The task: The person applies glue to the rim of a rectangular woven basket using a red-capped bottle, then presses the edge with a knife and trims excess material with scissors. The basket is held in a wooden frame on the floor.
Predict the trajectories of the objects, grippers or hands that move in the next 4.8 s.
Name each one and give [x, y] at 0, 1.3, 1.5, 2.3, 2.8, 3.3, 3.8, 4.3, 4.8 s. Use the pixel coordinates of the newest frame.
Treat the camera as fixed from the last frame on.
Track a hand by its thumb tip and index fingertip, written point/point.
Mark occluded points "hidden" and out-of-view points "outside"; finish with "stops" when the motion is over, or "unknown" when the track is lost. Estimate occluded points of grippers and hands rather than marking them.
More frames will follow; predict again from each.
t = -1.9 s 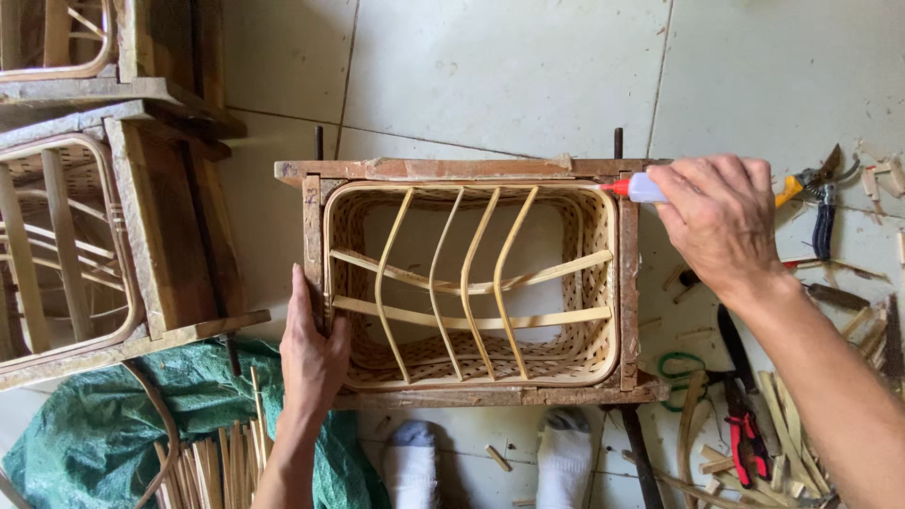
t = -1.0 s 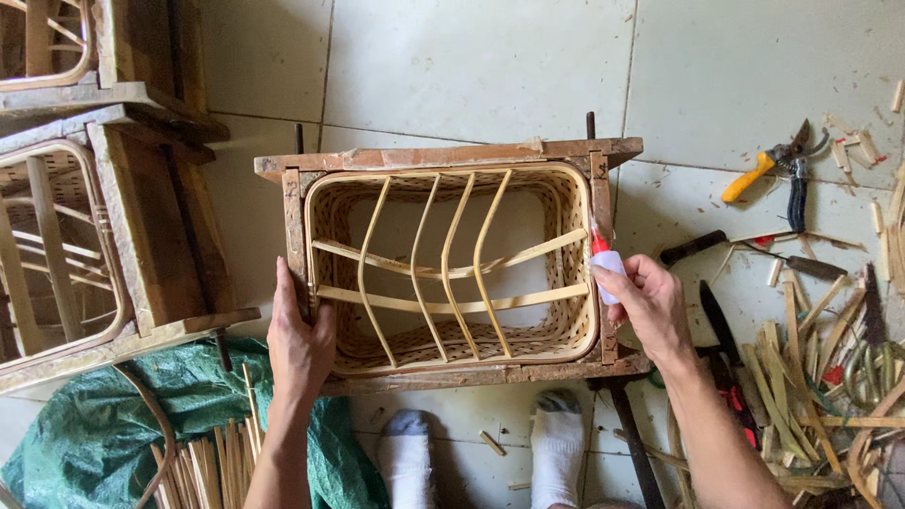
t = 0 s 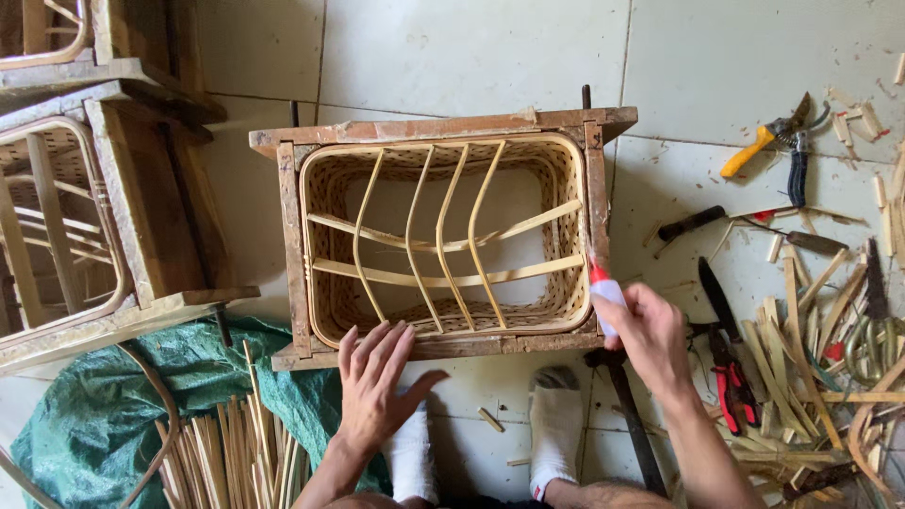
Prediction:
red-capped glue bottle: [605, 297] [614, 367] [623, 371] [584, 315] [572, 327] [560, 321] [522, 322] [489, 318] [488, 318]
woven basket in reddish-brown wooden frame: [444, 238] [441, 233] [445, 214] [437, 203] [452, 204] stops
left hand: [438, 372]/[409, 330] [429, 356]/[415, 327] [422, 336]/[414, 308] [443, 356]/[434, 322] [404, 344]/[405, 347] [408, 328]/[413, 338] [411, 327]/[418, 340] [410, 330]/[419, 339] [403, 330]/[413, 339]
right hand: [603, 302]/[609, 313] [608, 370]/[613, 377] [612, 394]/[624, 363] [599, 338]/[596, 300] [586, 348]/[581, 308] [580, 342]/[570, 304] [540, 340]/[530, 304] [501, 342]/[495, 301] [504, 337]/[491, 297]

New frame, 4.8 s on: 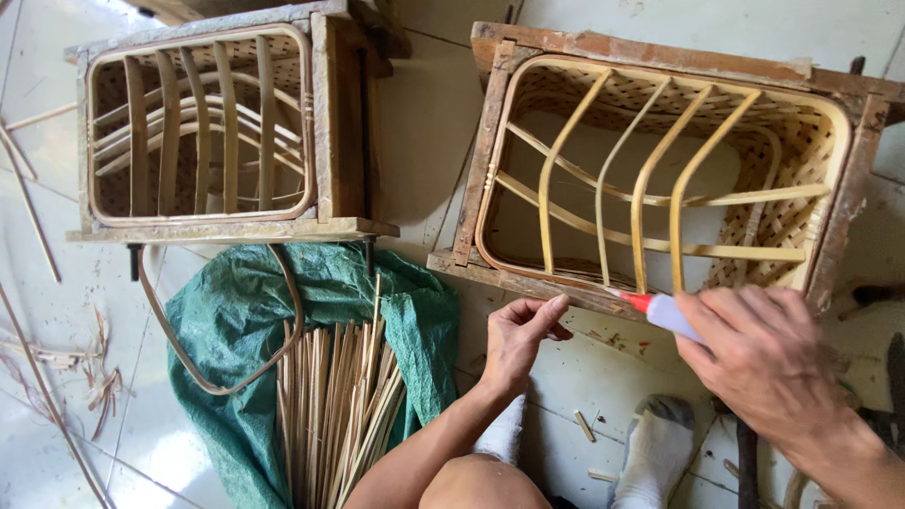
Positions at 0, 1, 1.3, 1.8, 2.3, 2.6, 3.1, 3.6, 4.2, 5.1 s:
red-capped glue bottle: [667, 312] [589, 293] [585, 290] [591, 292] [571, 286] [570, 287] [528, 167] [500, 177] [523, 120] [543, 74]
left hand: [560, 301]/[561, 314] [525, 293]/[531, 300] [527, 294]/[532, 302] [523, 291]/[528, 301] [512, 287]/[517, 298] [511, 286]/[516, 297] [488, 279]/[494, 297] stops
right hand: [679, 338]/[681, 291] [600, 318]/[601, 273] [599, 314]/[597, 273] [605, 315]/[602, 273] [576, 309]/[578, 268] [576, 310]/[578, 270] [550, 149]/[523, 139] [518, 156]/[493, 147] [541, 89]/[522, 87] [567, 44]/[545, 43]

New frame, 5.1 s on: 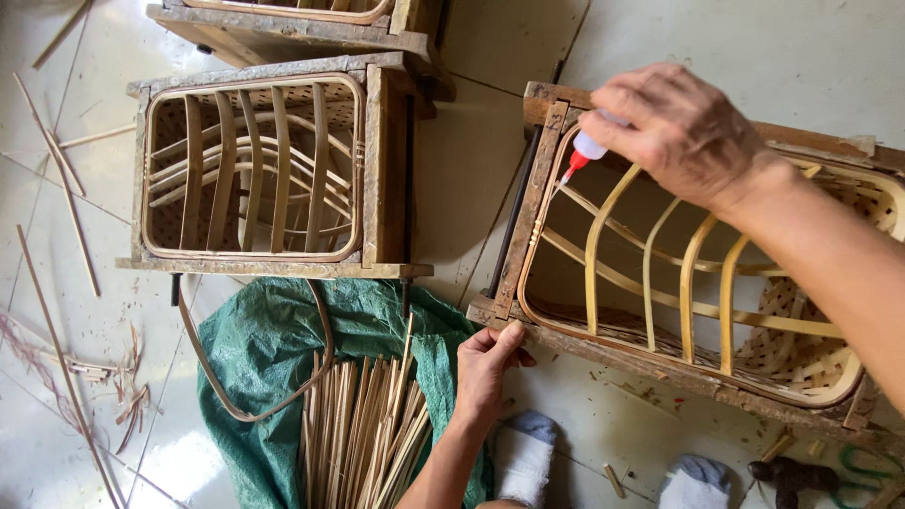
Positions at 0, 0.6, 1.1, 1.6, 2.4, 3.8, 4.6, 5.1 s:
red-capped glue bottle: [590, 144] [582, 131] [668, 113] [679, 134] [724, 146] hidden outside outside
woven basket in reddish-brown wooden frame: [704, 260] [703, 261] [703, 263] [702, 267] [697, 266] [685, 266] [740, 284] [656, 295]
left hand: [518, 327]/[517, 346] [518, 330]/[515, 348] [517, 334]/[514, 351] [517, 333]/[515, 351] [510, 334]/[508, 352] [559, 88]/[550, 105] [442, 121]/[467, 90] [475, 214]/[489, 215]
right hand: [616, 118]/[595, 116] [600, 101]/[587, 100] [684, 122]/[687, 95] [693, 156]/[698, 121] [743, 167]/[748, 136] [853, 247]/[877, 244] [877, 376]/[904, 369] [884, 404]/outside

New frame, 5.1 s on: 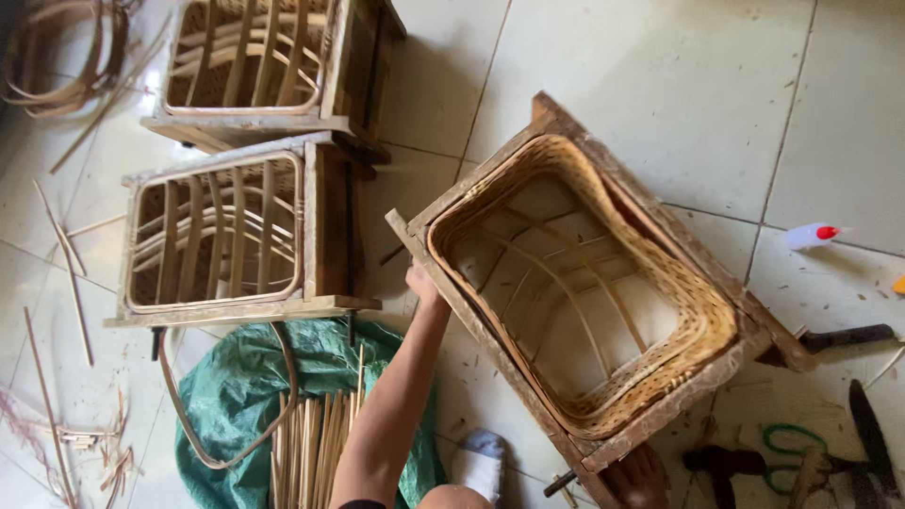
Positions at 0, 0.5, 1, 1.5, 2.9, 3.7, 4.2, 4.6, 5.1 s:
red-capped glue bottle: [809, 236] [809, 236] [792, 205] [580, 182] [621, 183] [604, 290] [545, 299] [518, 254] [519, 241]
woven basket in reddish-brown wooden frame: [580, 290] [608, 279] [605, 261] [595, 262] [594, 259] [542, 266] [591, 244] [593, 259] [599, 260]
left hand: [421, 241]/[435, 241] [538, 308]/[478, 263] [527, 260]/[468, 205] [503, 244]/[474, 213] [506, 248]/[476, 213] [540, 323]/[509, 296] [480, 328]/[462, 298] [476, 332]/[471, 312] [481, 335]/[474, 315]
right hand: [761, 351]/[787, 343] [798, 275]/[845, 252] [746, 250]/[766, 221] [603, 191]/[601, 195] [646, 192]/[649, 201] [591, 308]/[595, 292] [543, 315]/[551, 304] [510, 264]/[530, 274] [514, 248]/[528, 261]

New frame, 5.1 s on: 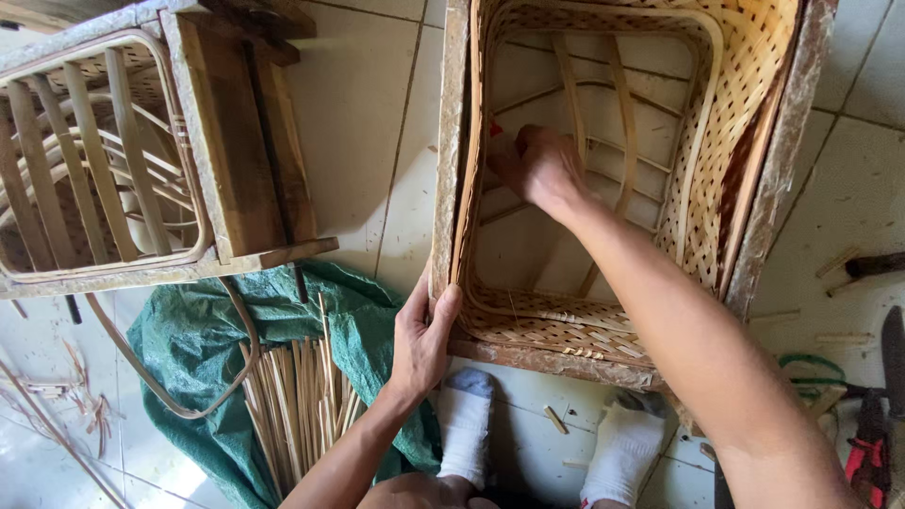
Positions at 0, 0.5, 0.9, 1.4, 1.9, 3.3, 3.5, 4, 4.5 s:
red-capped glue bottle: [502, 146] [500, 196] [507, 232] [513, 267] [583, 280] [616, 283] [623, 255] [572, 164] [525, 145]
woven basket in reddish-brown wooden frame: [615, 177] [611, 184] [610, 181] [609, 188] [616, 177] [613, 162] [611, 161] [564, 124] [521, 116]
left hand: [455, 293]/[447, 258] [456, 292]/[449, 259] [452, 289]/[445, 252] [453, 290]/[439, 249] [457, 288]/[439, 245] [480, 272]/[435, 202] [457, 246]/[427, 163] [456, 184]/[488, 73] [453, 126]/[488, 4]
right hand: [496, 154]/[515, 170] [496, 207]/[518, 207] [502, 243]/[526, 241] [530, 283]/[534, 271] [606, 296]/[600, 266] [648, 293]/[631, 279] [642, 276]/[619, 255] [589, 173]/[578, 142] [537, 147]/[533, 139]

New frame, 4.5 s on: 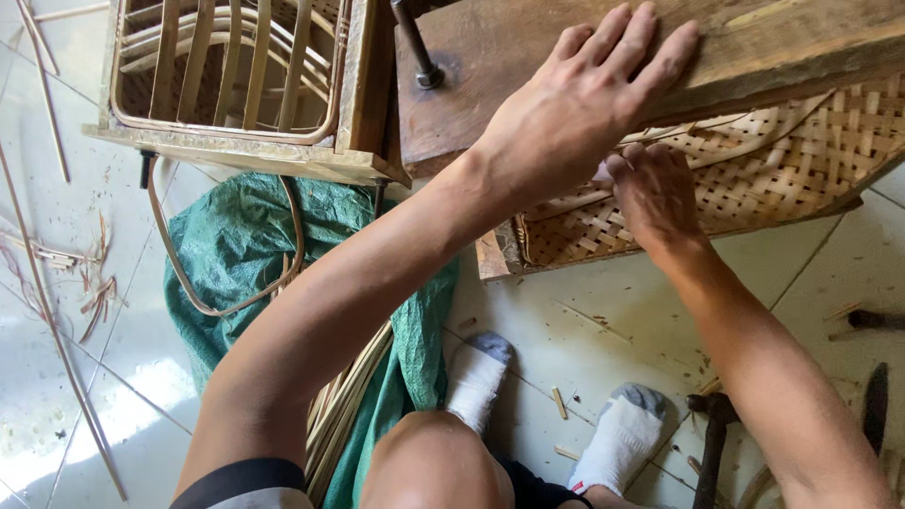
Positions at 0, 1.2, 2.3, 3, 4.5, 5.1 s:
red-capped glue bottle: [605, 170] [675, 163] [754, 142] [810, 149] [722, 107] [622, 183]
woven basket in reddish-brown wooden frame: [665, 120] [709, 134] [721, 125] [667, 156] [700, 188] [697, 198]
left hand: [592, 117]/[691, 22] [595, 84]/[702, 13] [630, 53]/outside [562, 109]/[581, 78] [561, 197]/[544, 152] [547, 139]/[536, 178]
right hand: [616, 174]/[614, 167] [697, 168]/[689, 160] [775, 152]/[771, 139] [812, 179]/[840, 167] [741, 131]/[741, 126] [617, 208]/[625, 216]

